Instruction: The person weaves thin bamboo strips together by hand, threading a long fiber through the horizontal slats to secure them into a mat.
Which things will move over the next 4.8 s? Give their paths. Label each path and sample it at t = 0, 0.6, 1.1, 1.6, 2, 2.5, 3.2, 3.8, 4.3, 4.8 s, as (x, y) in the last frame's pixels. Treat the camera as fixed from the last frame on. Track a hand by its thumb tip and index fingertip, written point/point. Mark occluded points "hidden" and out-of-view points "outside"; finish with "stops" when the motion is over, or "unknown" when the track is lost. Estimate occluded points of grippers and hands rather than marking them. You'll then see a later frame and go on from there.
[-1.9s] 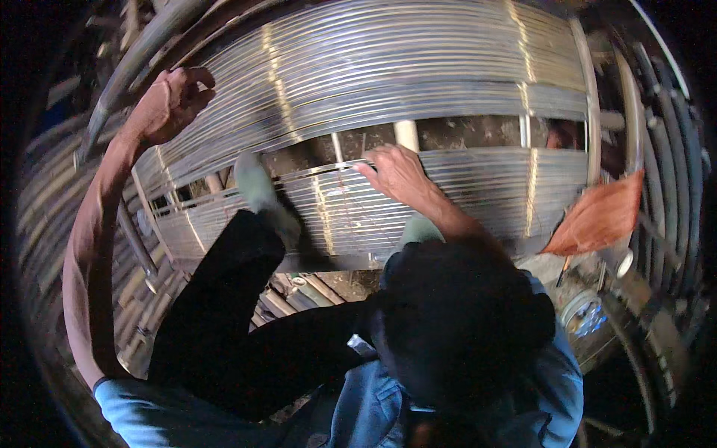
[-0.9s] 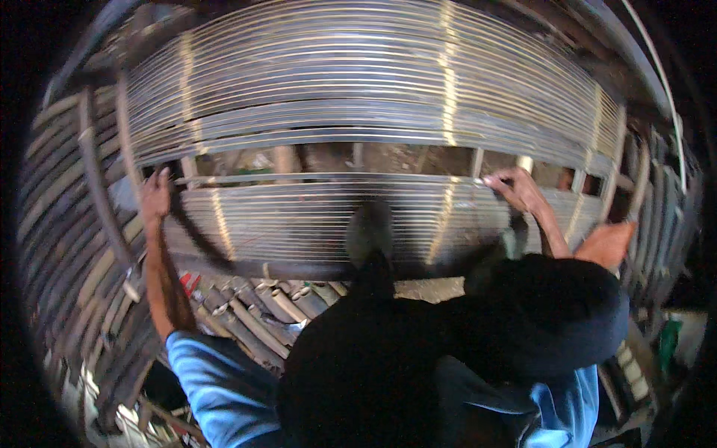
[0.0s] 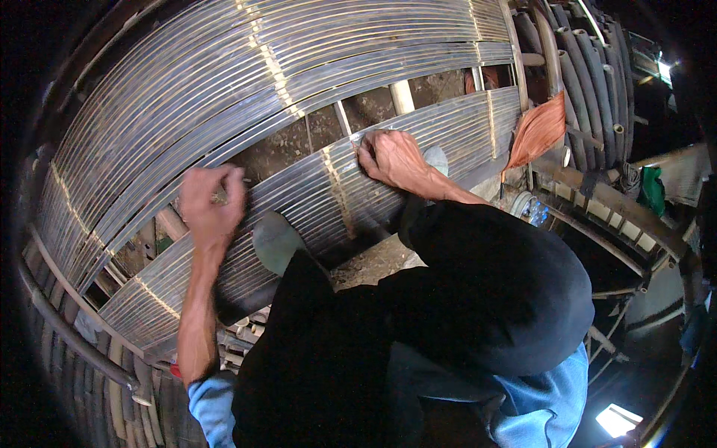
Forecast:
thin orange binding fiber: (358, 151) (386, 79) (350, 111) (371, 108) (544, 161) (476, 211) (368, 149) (459, 177) (360, 155) (368, 137)
left hand: (236, 173)/(230, 170) (260, 155)/(272, 161) (314, 142)/(310, 144) (336, 125)/(333, 129) (324, 120)/(324, 129) (328, 122)/(332, 133) (321, 125)/(327, 132) (335, 122)/(329, 117) (338, 133)/(340, 136) (339, 140)/(341, 148)
right hand: (362, 149)/(376, 152) (433, 66)/(403, 57) (360, 123)/(351, 115) (409, 100)/(402, 104) (643, 212)/(638, 197) (634, 303)/(641, 305) (381, 151)/(388, 154) (571, 180)/(573, 165) (365, 165)/(368, 161) (377, 135)/(374, 152)

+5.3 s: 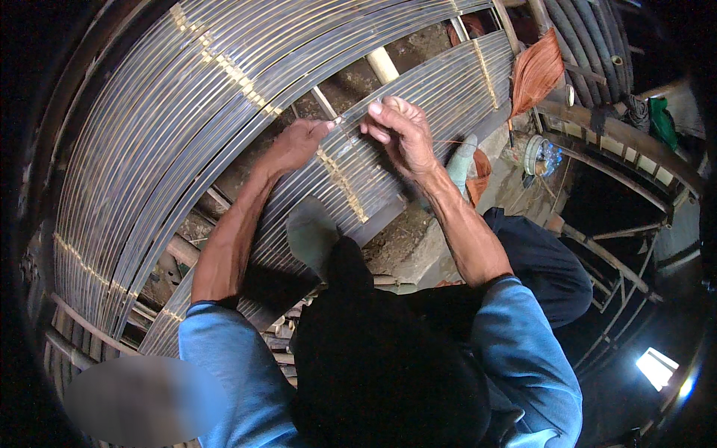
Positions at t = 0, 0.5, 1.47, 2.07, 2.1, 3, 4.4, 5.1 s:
thin orange binding fiber: (358, 132) (335, 156) hidden hidden hidden hidden hidden hidden
thin orange binding fiber: hidden hidden hidden (245, 233) (248, 236) (232, 199) (239, 167) (204, 217)
left hand: (333, 127)/(334, 135) (329, 127)/(319, 141) (232, 230)/(218, 239) (236, 257)/(238, 260) (239, 259)/(243, 263) (220, 205)/(215, 195) (191, 257)/(154, 241) (161, 289)/(123, 247)
right hand: (373, 103)/(398, 125) (301, 200)/(338, 208) (325, 146)/(323, 126) (256, 195)/(257, 193) (256, 194)/(258, 192) (236, 187)/(228, 178) (273, 58)/(276, 76) (253, 145)/(223, 130)

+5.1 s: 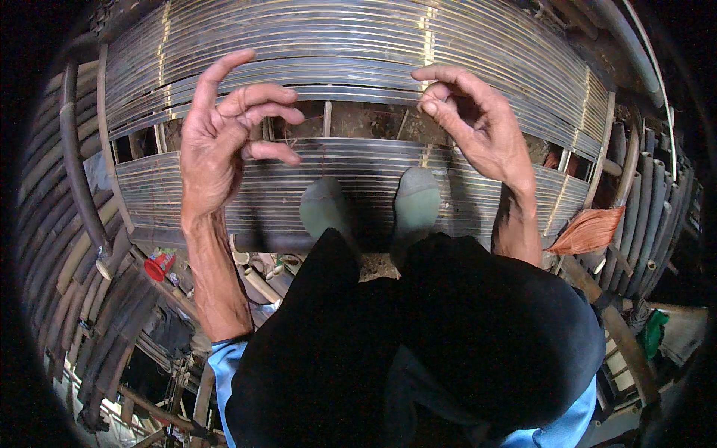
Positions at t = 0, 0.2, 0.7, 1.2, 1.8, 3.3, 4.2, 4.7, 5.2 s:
thin orange binding fiber: (353, 108) (362, 109) (346, 121) (321, 126) (331, 129) (320, 157) (323, 151) (310, 156) (332, 138)
left hand: (253, 114)/(255, 55) (258, 125)/(264, 48) (316, 158)/(301, 86) (148, 366)/(153, 365) (297, 165)/(280, 155) (193, 274)/(184, 272) (286, 173)/(299, 198) (245, 173)/(247, 180) (328, 135)/(318, 144)
right hand: (430, 106)/(421, 76) (426, 106)/(410, 81) (408, 92)/(398, 77) (471, 25)/(472, 17) (401, 73)/(403, 68) (360, 127)/(362, 121) (346, 140)/(350, 141) (331, 138)/(330, 132) (365, 118)/(371, 119)

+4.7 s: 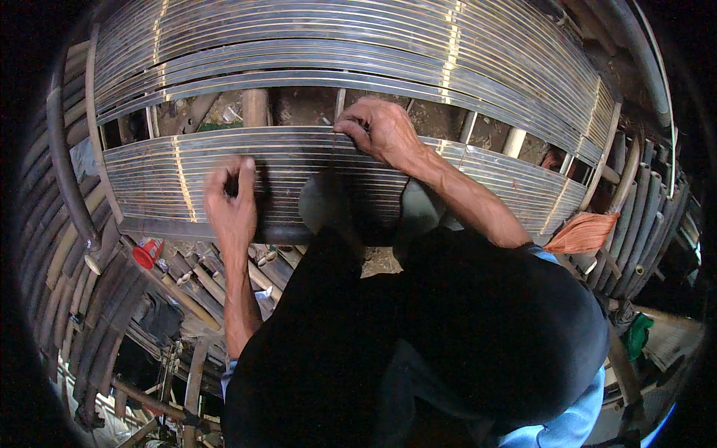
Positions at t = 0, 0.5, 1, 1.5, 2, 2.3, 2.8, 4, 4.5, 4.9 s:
thin orange binding fiber: (319, 146) (341, 127) (357, 129) (364, 115) (355, 118) (347, 123) (343, 129) (330, 116) (335, 122) (335, 124)
left hand: (248, 162)/(249, 169) (337, 123)/(324, 132) (351, 128)/(351, 127) (353, 122)/(353, 119) (346, 124)/(344, 120) (343, 120)/(344, 115) (340, 124)/(340, 109) (331, 130)/(326, 112) (330, 126)/(314, 102) (327, 124)/(316, 104)
right hand: (342, 128)/(341, 121) (378, 109)/(383, 109) (365, 133)/(348, 102) (384, 118)/(380, 111) (374, 122)/(375, 119) (353, 123)/(350, 123) (351, 126)/(359, 123) (345, 130)/(349, 124) (348, 127)/(345, 120) (344, 129)/(341, 122)

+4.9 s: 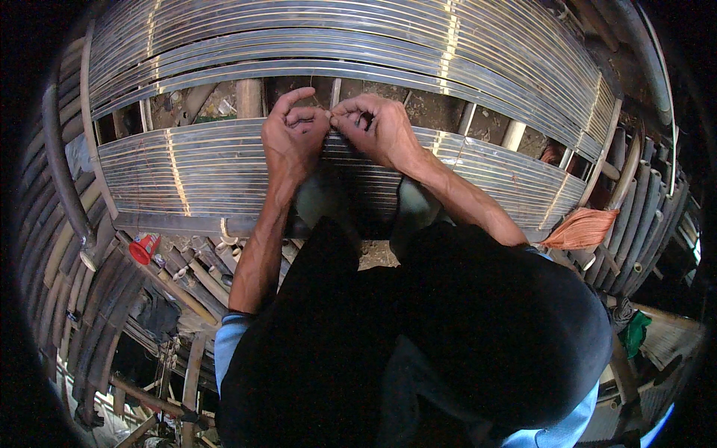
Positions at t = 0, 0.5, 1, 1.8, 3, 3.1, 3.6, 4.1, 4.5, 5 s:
thin orange binding fiber: (332, 114) (335, 114) (332, 135) (321, 128) (329, 131) (328, 133) (322, 146) (321, 194) (288, 206) (284, 204)
left hand: (323, 115)/(312, 94) (319, 119)/(322, 111) (325, 152)/(331, 149) (318, 134)/(315, 133) (304, 145)/(268, 133) (316, 151)/(283, 137) (285, 154)/(281, 158) (252, 295)/(282, 319) (197, 284)/(232, 309) (202, 284)/(233, 304)
right hand: (340, 119)/(337, 112) (346, 104)/(344, 101) (346, 124)/(339, 128) (331, 129)/(327, 122) (373, 106)/(378, 97) (367, 111)/(374, 117) (364, 122)/(369, 120) (365, 120)/(369, 118) (351, 118)/(345, 91) (348, 117)/(337, 117)

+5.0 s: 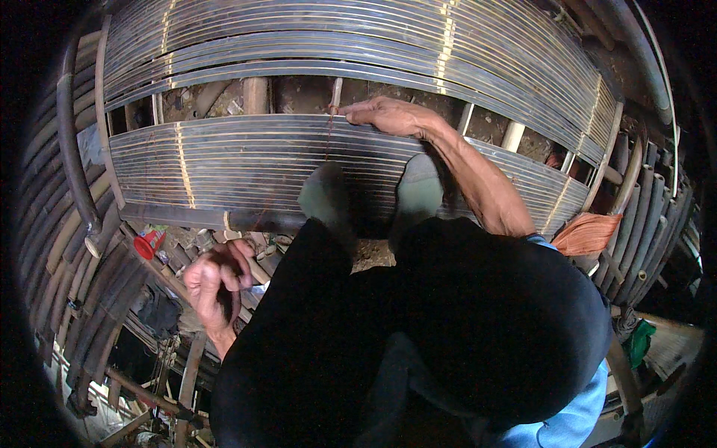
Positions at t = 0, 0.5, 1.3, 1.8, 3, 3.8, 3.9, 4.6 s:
thin orange binding fiber: hidden hidden hidden hidden (190, 143) (180, 116) (183, 114) (149, 126)
left hand: (199, 263)/(228, 288) (175, 264)/(192, 292) (196, 316)/(194, 319) (142, 151)/(131, 146) (173, 167)/(178, 168) (157, 124)/(160, 116) (164, 118)/(168, 111) (133, 137)/(138, 118)
right hand: (349, 117)/(339, 118) (356, 121)/(358, 129) (355, 122)/(357, 123) (342, 69)/(359, 57) (183, 127)/(217, 125) (184, 114)/(187, 109) (185, 116)/(188, 112) (166, 106)/(163, 113)

